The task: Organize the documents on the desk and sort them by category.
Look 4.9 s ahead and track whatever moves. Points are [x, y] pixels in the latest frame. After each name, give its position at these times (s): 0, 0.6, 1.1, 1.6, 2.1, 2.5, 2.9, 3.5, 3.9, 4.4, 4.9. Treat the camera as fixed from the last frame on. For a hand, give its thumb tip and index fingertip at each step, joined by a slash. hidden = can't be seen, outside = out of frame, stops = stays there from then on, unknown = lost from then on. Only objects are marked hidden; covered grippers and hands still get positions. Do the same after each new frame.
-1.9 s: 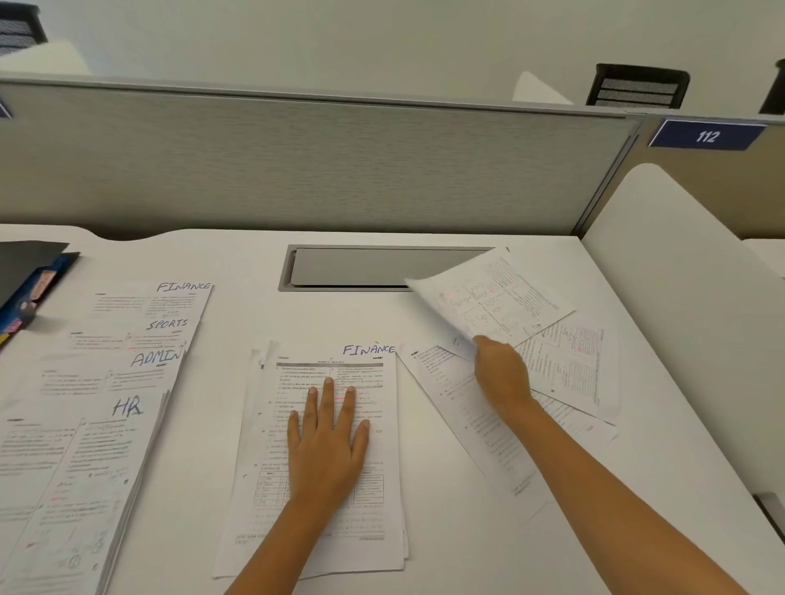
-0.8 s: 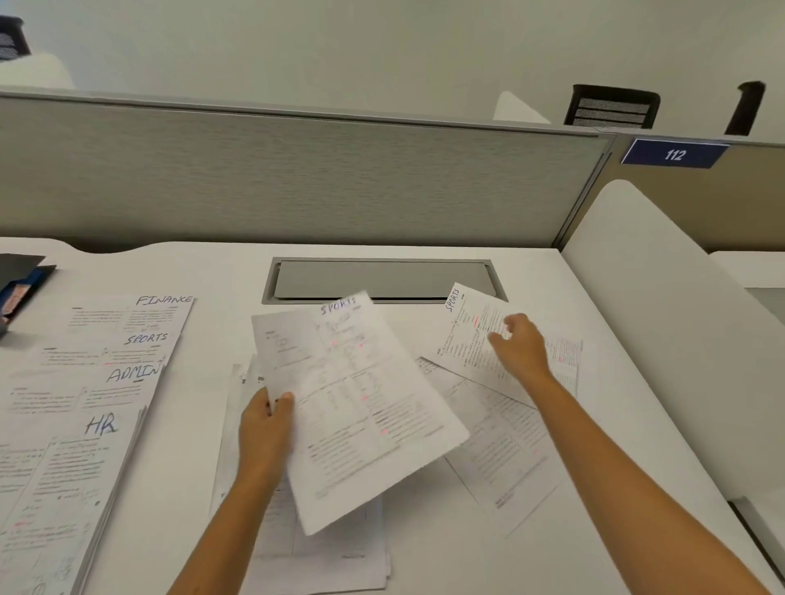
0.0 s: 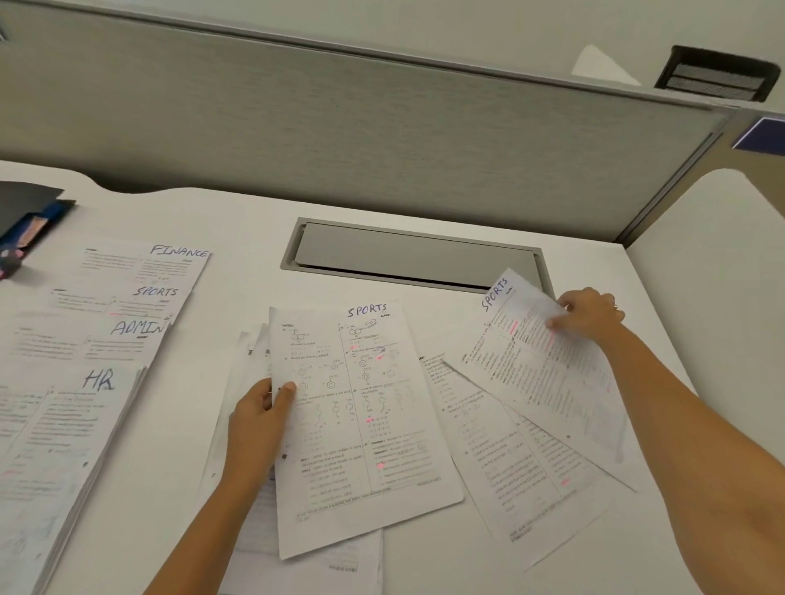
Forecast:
SPORTS sheet with diagrams: [358, 423] [359, 424] [295, 501] hidden hidden hidden hidden hidden hidden hidden hidden
SPORTS sheet with pink highlights: [546, 374] [570, 220] [367, 423] [377, 409] [341, 415] [298, 370] [124, 422] [235, 273] [232, 251] [172, 160] [119, 256]
HR paper stack: [49, 466] [49, 466] [49, 466] [49, 466] [49, 466] [49, 466] [49, 466] [49, 466] [49, 466] [25, 459] [3, 450]
left hand: [291, 383]/[295, 398] [285, 385]/[288, 407] [276, 371]/[299, 392] [315, 365]/[320, 351] [303, 410]/[308, 374] [263, 363]/[274, 351] [85, 377]/[118, 362] [66, 348]/[83, 299] [72, 350]/[89, 308] [64, 323]/[63, 315] [43, 319]/[32, 314]
right hand: [544, 321]/[557, 309] [657, 159]/[654, 153] [422, 350]/[418, 350] [436, 348]/[446, 342] [368, 419]/[399, 369] [350, 362]/[371, 348] [274, 373]/[278, 364] [313, 312]/[311, 312] [300, 292]/[307, 287] [245, 204]/[256, 198] [185, 280]/[186, 281]

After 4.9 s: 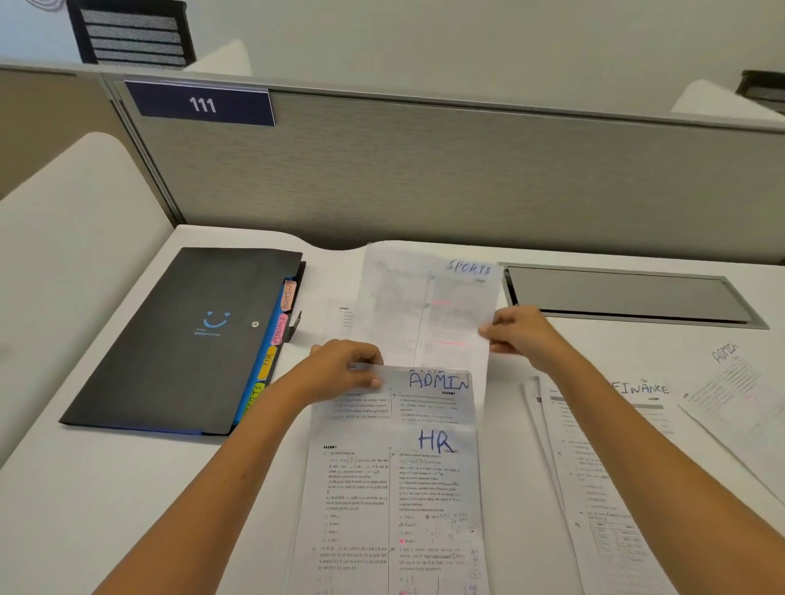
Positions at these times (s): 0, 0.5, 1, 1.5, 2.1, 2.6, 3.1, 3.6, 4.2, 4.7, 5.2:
SPORTS sheet with pink highlights: [429, 319] [417, 352] [414, 360] [397, 362] [397, 362] [397, 362] [397, 362] [397, 362] [397, 362] [397, 362] [401, 353]
FINANCE paper stack: [607, 491] [607, 491] [607, 491] [607, 491] [721, 566] outside outside outside [656, 340] [546, 239] [471, 199]
HR paper stack: [390, 515] [394, 520] [394, 520] [385, 533] stops
left hand: [383, 384]/[379, 381] [387, 391]/[383, 386] [383, 390]/[383, 382] [383, 376]/[381, 348] [576, 516]/[544, 457] [625, 477]/[607, 463] outside/[733, 427] [702, 459]/[672, 448] [496, 380]/[469, 328] [384, 374]/[374, 330] [378, 347]/[379, 340]
right hand: [480, 336]/[482, 338] [456, 399]/[456, 405] [454, 396]/[457, 369] [488, 391]/[491, 369] [666, 498]/[698, 473] [716, 501]/[723, 467] outside [769, 451]/[772, 443] [689, 328]/[684, 320] [590, 270]/[590, 262] [511, 226]/[510, 220]

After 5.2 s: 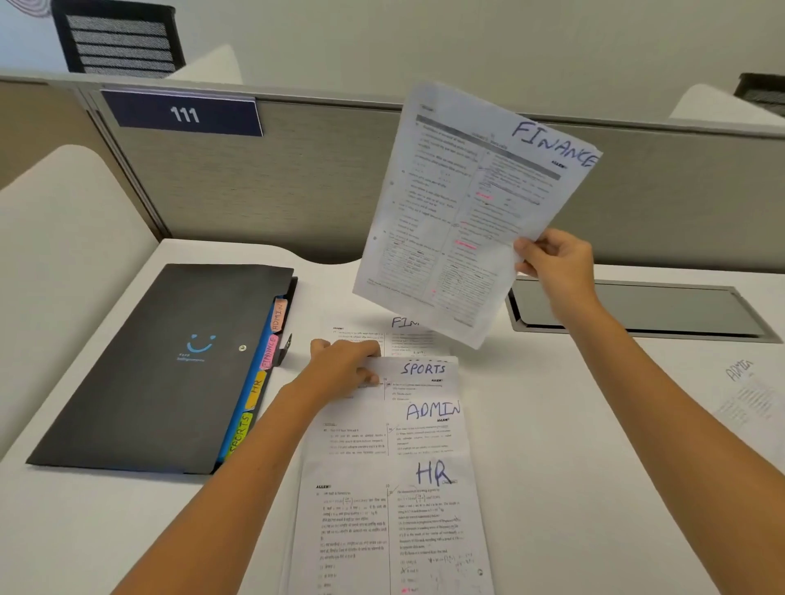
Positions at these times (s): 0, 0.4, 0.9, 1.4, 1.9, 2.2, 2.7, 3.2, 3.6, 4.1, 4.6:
SPORTS sheet with pink highlights: [399, 378] [405, 379] [411, 380] [400, 383] [371, 383] stops
FINANCE paper stack: [472, 215] [407, 300] [392, 333] [383, 338] [364, 333] stops
ADMIN sheet: [751, 411] [751, 411] [751, 411] [751, 411] [751, 411] [743, 446] [669, 468] [630, 488] [586, 495] [569, 388] [539, 337]
HR paper stack: [390, 534] [390, 534] [390, 534] [390, 534] [390, 534] [390, 534] [390, 534] [390, 534] [390, 534] [390, 534] outside
left hand: [375, 371]/[375, 363] [381, 367]/[378, 364] [388, 371]/[385, 368] [381, 379]/[382, 360] [467, 431]/[462, 394] [617, 538]/[593, 504] [679, 549]/[613, 492] [681, 533]/[670, 513] [666, 534]/[658, 505] [410, 522]/[388, 464] [392, 532]/[377, 463]
right hand: [515, 242]/[513, 235] [457, 313]/[461, 316] [453, 381]/[457, 389] [462, 380]/[473, 390] [631, 428]/[626, 419] [762, 499]/outside [756, 563]/[729, 542] [759, 575]/[753, 547] outside/[774, 456] outside [721, 375]/[719, 375]

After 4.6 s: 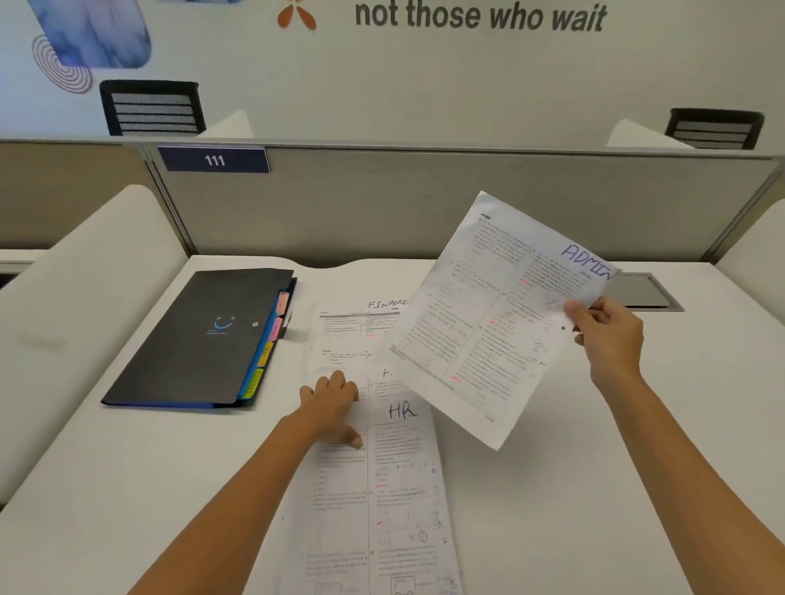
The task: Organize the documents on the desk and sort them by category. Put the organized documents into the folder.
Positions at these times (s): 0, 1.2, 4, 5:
ADMIN sheet: [493, 319] [413, 327] [368, 375] [368, 375]
black expanding folder: [208, 334] [208, 334] [214, 325] [339, 259]
left hand: [365, 440]/[355, 398] [347, 400]/[344, 402] [170, 370]/[163, 381] [282, 314]/[276, 304]
right hand: [569, 300]/[572, 303] [460, 308]/[462, 304] [384, 418]/[391, 396] [456, 343]/[452, 335]

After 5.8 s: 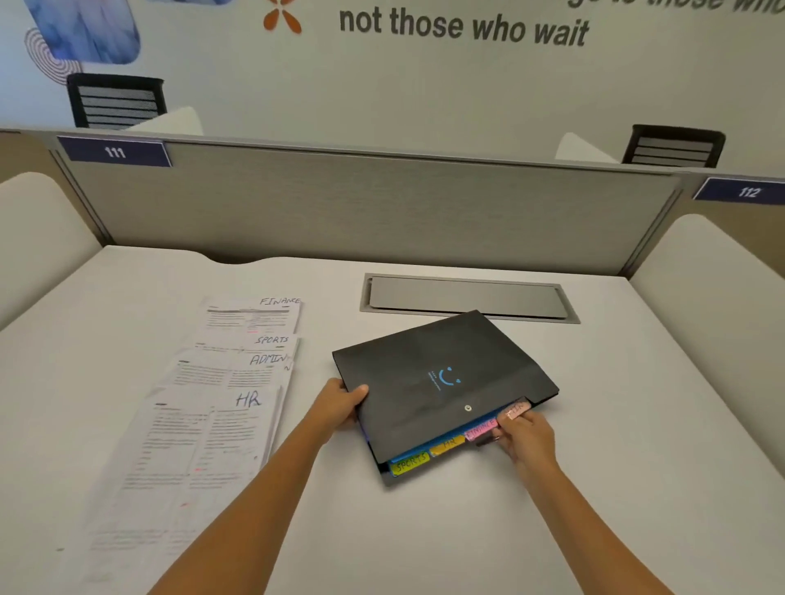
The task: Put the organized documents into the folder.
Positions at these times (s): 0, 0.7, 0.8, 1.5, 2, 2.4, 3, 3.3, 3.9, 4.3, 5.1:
ADMIN sheet: [227, 371] [227, 371] [227, 371] [227, 371] [215, 373] [193, 430] stops
HR paper stack: [178, 478] [178, 478] [178, 478] [179, 503] [167, 495] [173, 506] [184, 500] [181, 504] [241, 442] [358, 339] [500, 333]
left hand: [365, 386]/[358, 389] [228, 466]/[237, 443] [205, 485]/[214, 463] [188, 516]/[205, 488] [147, 477]/[189, 490] [176, 513]/[197, 502] [178, 530]/[199, 507] [181, 535]/[199, 508] [162, 388]/[189, 383] [328, 343]/[337, 323] [420, 357]/[418, 345]
right hand: [498, 418]/[505, 415] [470, 429]/[475, 419] [410, 450]/[412, 442] [217, 521]/[227, 544] [185, 579]/[200, 515] [231, 447]/[253, 404] [232, 382]/[268, 364] [186, 470]/[200, 435] [283, 413]/[295, 396] [401, 342]/[407, 320] [525, 347]/[529, 344]

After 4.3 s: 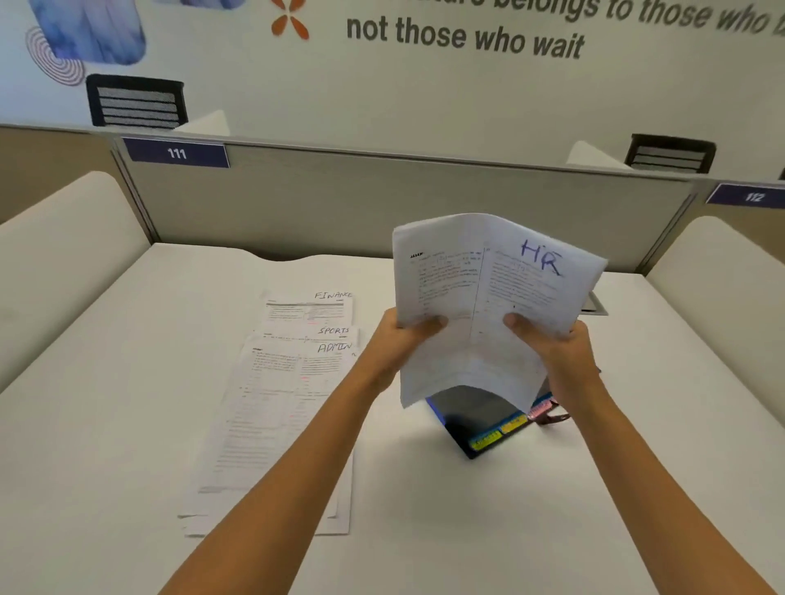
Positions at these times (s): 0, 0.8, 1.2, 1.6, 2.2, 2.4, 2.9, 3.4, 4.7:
HR paper stack: [485, 313] [569, 315] [679, 374] [696, 398] [633, 399] [626, 399] [623, 401] [624, 400] [721, 373]
black expanding folder: [485, 417] [485, 417] [506, 367] [517, 357] [518, 335] [519, 329] [526, 338] [528, 338] [519, 344]
left hand: [447, 319]/[447, 303] [497, 338]/[490, 328] [519, 416]/[503, 373] [476, 371]/[512, 350] [505, 345]/[486, 311] [494, 307]/[488, 304] [494, 329]/[503, 314] [516, 353]/[497, 318] [511, 313]/[504, 307]
right hand: [509, 318]/[515, 299] [586, 329]/[588, 326] [681, 398]/[690, 401] [698, 422]/[706, 426] [650, 410]/[662, 409] [647, 410]/[658, 407] [644, 410]/[655, 406] [644, 410]/[654, 405] [741, 370]/[703, 359]

